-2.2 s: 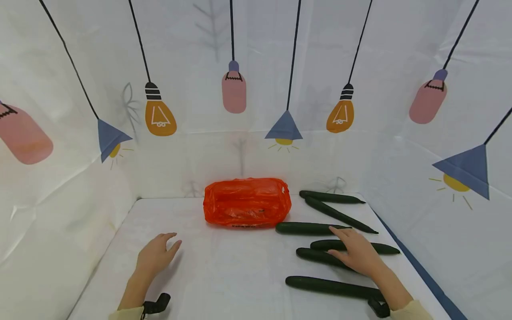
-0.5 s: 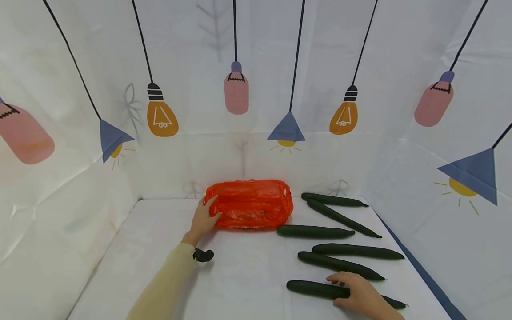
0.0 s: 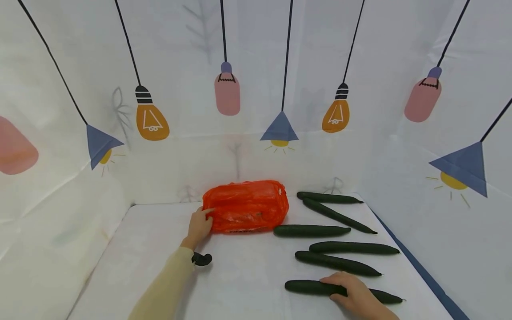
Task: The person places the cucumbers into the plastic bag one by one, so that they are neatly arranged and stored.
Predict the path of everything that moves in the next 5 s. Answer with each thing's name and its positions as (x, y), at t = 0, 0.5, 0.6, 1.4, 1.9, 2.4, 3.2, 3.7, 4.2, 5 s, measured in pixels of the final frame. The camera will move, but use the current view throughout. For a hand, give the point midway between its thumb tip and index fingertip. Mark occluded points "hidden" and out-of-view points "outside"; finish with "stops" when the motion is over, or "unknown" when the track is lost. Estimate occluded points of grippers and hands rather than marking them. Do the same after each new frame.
dark green cucumber: (342, 290) (331, 276) (326, 270) (279, 219) (256, 195) (237, 186) (226, 186) (238, 191) (243, 197) (245, 200)
right hand: (327, 295) (317, 280) (315, 274) (271, 226) (248, 201) (228, 192) (217, 192) (230, 195) (236, 200) (237, 203)

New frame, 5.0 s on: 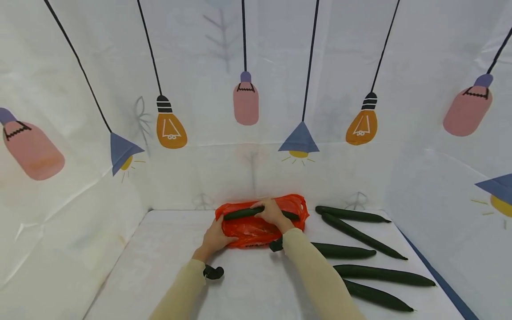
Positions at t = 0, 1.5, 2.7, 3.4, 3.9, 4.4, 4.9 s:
dark green cucumber: (367, 292) (367, 292) (367, 292) (367, 292) (367, 292) (362, 294) (354, 292)
right hand: (252, 214) (252, 219) (290, 228) (341, 267) (356, 292) (357, 297) (349, 295)

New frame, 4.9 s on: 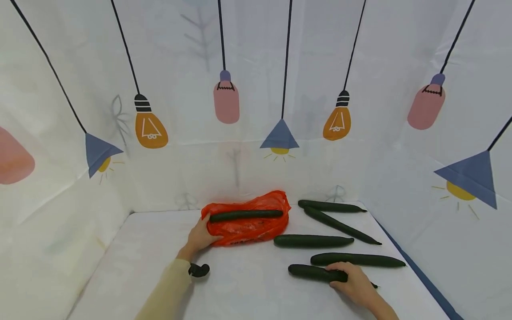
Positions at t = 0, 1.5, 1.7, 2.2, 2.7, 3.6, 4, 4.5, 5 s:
dark green cucumber: (332, 276) (259, 225) (251, 220) (244, 212) (244, 212) (246, 215) (245, 217) stops
right hand: (329, 281) (257, 230) (250, 225) (240, 217) (238, 216) (241, 220) (242, 222) stops

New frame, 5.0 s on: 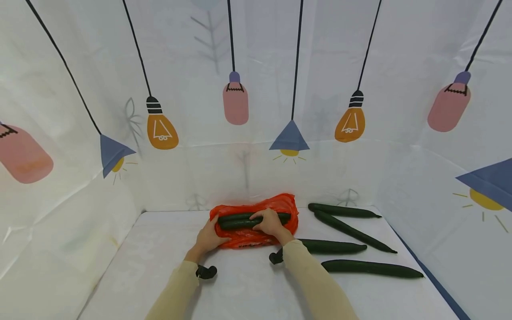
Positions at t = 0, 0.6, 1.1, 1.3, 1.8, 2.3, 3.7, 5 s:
dark green cucumber: (372, 268) (372, 268) (372, 268) (372, 268) (372, 268) (372, 268) (370, 265) (316, 245)
right hand: (251, 226) (251, 227) (261, 228) (270, 229) (301, 247) (338, 261) (364, 269) (310, 247)

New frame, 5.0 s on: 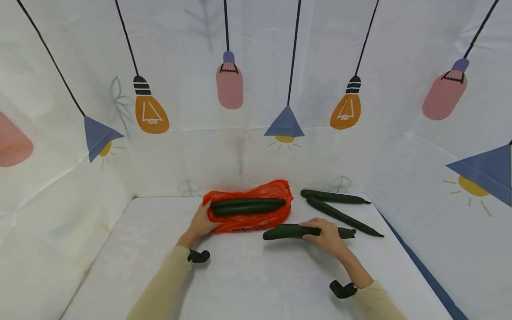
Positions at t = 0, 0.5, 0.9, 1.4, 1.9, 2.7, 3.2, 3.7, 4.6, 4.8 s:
dark green cucumber: (309, 232) (278, 212) (255, 202) (240, 203) (246, 208) (251, 212) (252, 212) (252, 215) stops
right hand: (303, 234) (271, 215) (247, 203) (233, 204) (239, 208) (244, 213) (244, 215) (244, 219) (241, 221) (240, 221)

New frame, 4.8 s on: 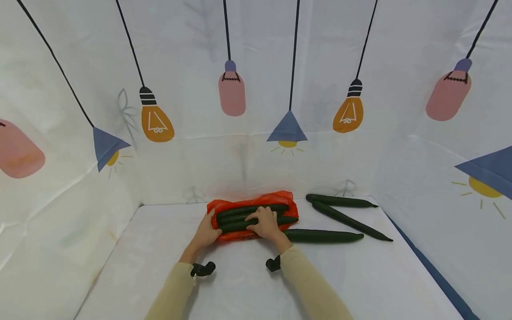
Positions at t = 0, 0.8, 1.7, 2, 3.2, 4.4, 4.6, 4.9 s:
dark green cucumber: (322, 236) (322, 236) (322, 236) (322, 236) (297, 218) (257, 200) (255, 200) (252, 203)
right hand: (245, 227) (289, 206) (319, 240) (318, 240) (296, 222) (253, 202) (250, 203) (247, 205)

